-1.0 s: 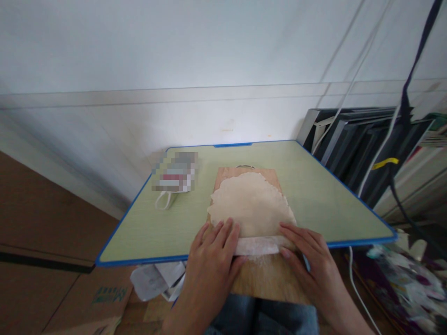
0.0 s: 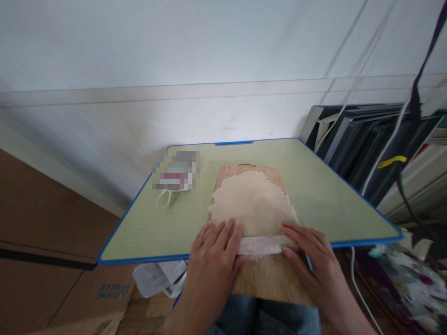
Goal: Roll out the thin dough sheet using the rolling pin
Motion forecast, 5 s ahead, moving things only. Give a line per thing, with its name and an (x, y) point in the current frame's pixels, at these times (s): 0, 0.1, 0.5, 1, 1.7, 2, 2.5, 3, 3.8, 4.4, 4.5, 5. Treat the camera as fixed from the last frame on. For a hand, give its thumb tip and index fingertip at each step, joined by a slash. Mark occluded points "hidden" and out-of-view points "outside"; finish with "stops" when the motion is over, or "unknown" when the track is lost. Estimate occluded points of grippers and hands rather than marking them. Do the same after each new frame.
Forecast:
wooden rolling pin: (258, 246) (258, 246) (258, 245) (258, 245) (259, 245) (257, 239) (260, 251) (256, 239) (255, 233) (259, 242) (259, 242) (262, 244)
left hand: (239, 249)/(242, 227) (239, 248)/(242, 228) (241, 250)/(243, 230) (239, 249)/(244, 230) (239, 250)/(244, 230) (246, 244)/(243, 220) (249, 261)/(243, 235) (246, 246)/(242, 218) (248, 242)/(242, 214) (251, 257)/(244, 225) (251, 258)/(245, 226) (250, 261)/(245, 227)
right hand: (285, 248)/(280, 230) (283, 250)/(279, 231) (284, 249)/(279, 231) (284, 249)/(280, 230) (285, 249)/(280, 231) (280, 240)/(277, 221) (287, 262)/(284, 238) (278, 241)/(276, 219) (272, 240)/(272, 216) (273, 245)/(274, 227) (273, 249)/(269, 230) (283, 258)/(259, 248)

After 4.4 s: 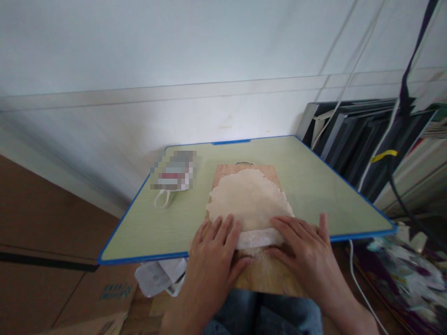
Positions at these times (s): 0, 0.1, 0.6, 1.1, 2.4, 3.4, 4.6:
wooden rolling pin: (256, 238) (256, 239) (258, 241) (258, 240) (255, 230) (254, 227) (252, 219)
left hand: (249, 253)/(242, 223) (249, 254)/(242, 224) (248, 257)/(242, 225) (247, 261)/(246, 230) (245, 237)/(248, 228) (245, 225)/(246, 225) (252, 226)/(256, 213)
right hand: (270, 241)/(270, 223) (269, 245)/(265, 226) (279, 253)/(255, 245) (284, 250)/(257, 242) (282, 243)/(269, 222) (278, 229)/(275, 224) (269, 234)/(266, 214)

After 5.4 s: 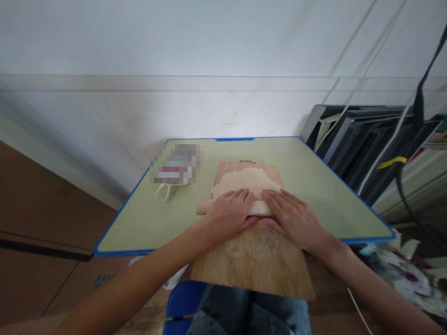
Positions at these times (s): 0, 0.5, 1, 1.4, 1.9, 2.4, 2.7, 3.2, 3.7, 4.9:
wooden rolling pin: (252, 208) (250, 199) (250, 194) (248, 192) (248, 188) (247, 183) (246, 179) (246, 175) (246, 180) (244, 166)
thin dough sheet: (248, 193) (249, 189) (249, 189) (250, 187) (250, 187) (249, 183) (247, 179) (247, 174) (248, 178) (244, 166)
left hand: (259, 219)/(253, 200) (265, 209)/(255, 186) (258, 194)/(259, 182) (253, 190)/(249, 180) (252, 183)/(251, 174) (251, 170)/(249, 172) (249, 164)/(247, 166) (245, 158)/(238, 164) (244, 174)/(242, 176) (239, 152)/(233, 159)
right hand: (260, 219)/(262, 196) (258, 205)/(254, 184) (257, 194)/(250, 179) (249, 196)/(249, 178) (248, 185)/(245, 172) (246, 172)/(237, 166) (244, 163)/(237, 163) (245, 154)/(245, 162) (256, 178)/(251, 171) (244, 162)/(247, 157)

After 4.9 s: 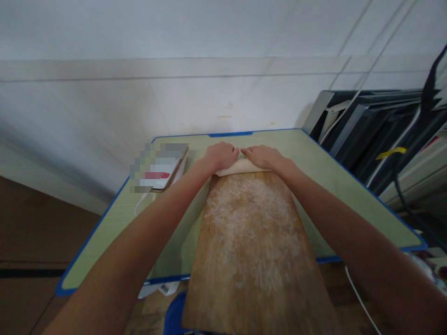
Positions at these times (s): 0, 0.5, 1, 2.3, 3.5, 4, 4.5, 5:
wooden rolling pin: (242, 165) (242, 164) (242, 170) (249, 201) (258, 243) (256, 242) (253, 280) (324, 230)
thin dough sheet: (242, 165) (242, 165) (242, 170) (250, 192) (254, 213) (255, 219) (255, 221) (255, 223)
left hand: (237, 149)/(230, 157) (238, 154)/(232, 153) (241, 167)/(238, 160) (253, 233)/(253, 201) (257, 266)/(258, 234) (261, 211)/(269, 187) (260, 210)/(266, 187) (270, 262)/(272, 218)
right hand: (243, 160)/(245, 154) (242, 158)/(244, 152) (244, 169)/(243, 160) (260, 228)/(258, 198) (307, 274)/(292, 244) (301, 278)/(284, 251) (313, 318)/(294, 283) (382, 293)/(358, 265)

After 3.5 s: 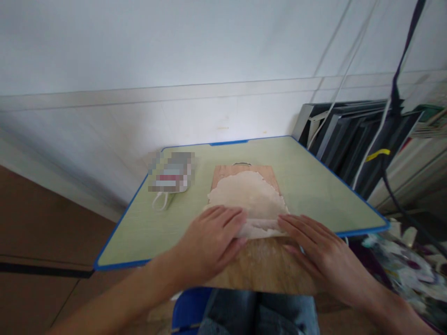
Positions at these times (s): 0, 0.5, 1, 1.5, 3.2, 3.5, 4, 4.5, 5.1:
wooden rolling pin: (250, 224) (249, 226) (246, 252) (302, 214) (342, 203) (354, 202) (340, 202) (328, 202) (273, 208)
thin dough sheet: (247, 202) (249, 210) (250, 213) (250, 214) (252, 164) (252, 174) (244, 210) stops
left hand: (247, 236)/(249, 217) (254, 204)/(261, 185) (254, 203)/(259, 185) (262, 243)/(264, 209) (258, 147)/(253, 152) (261, 122)/(258, 126) (246, 181)/(245, 168) (259, 220)/(254, 192) (273, 302)/(269, 241)
right hand: (289, 248)/(278, 226) (283, 249)/(271, 232) (289, 272)/(277, 253) (341, 255)/(327, 238) (367, 242)/(352, 231) (377, 244)/(362, 233) unknown

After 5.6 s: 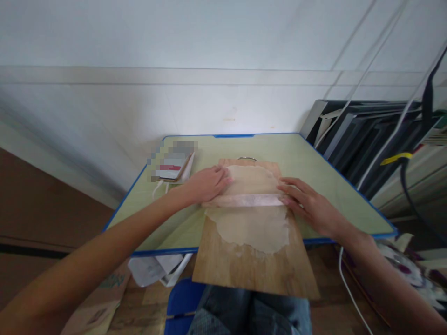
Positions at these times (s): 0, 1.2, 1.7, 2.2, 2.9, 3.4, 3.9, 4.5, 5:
wooden rolling pin: (251, 200) (252, 192) (252, 193) (255, 202) (254, 204) (253, 200) (253, 194) (256, 201) (255, 216)
left hand: (232, 180)/(230, 178) (236, 186)/(236, 175) (235, 184)/(235, 175) (236, 199)/(234, 182) (238, 201)/(234, 183) (239, 192)/(232, 175) (238, 180)/(236, 172) (239, 185)/(236, 177) (233, 202)/(230, 183)
right hand: (284, 200)/(275, 190) (277, 184)/(270, 176) (277, 185)/(270, 177) (280, 204)/(277, 185) (280, 206)/(276, 189) (278, 198)/(275, 184) (281, 185)/(275, 177) (287, 202)/(281, 190) (284, 226)/(280, 211)

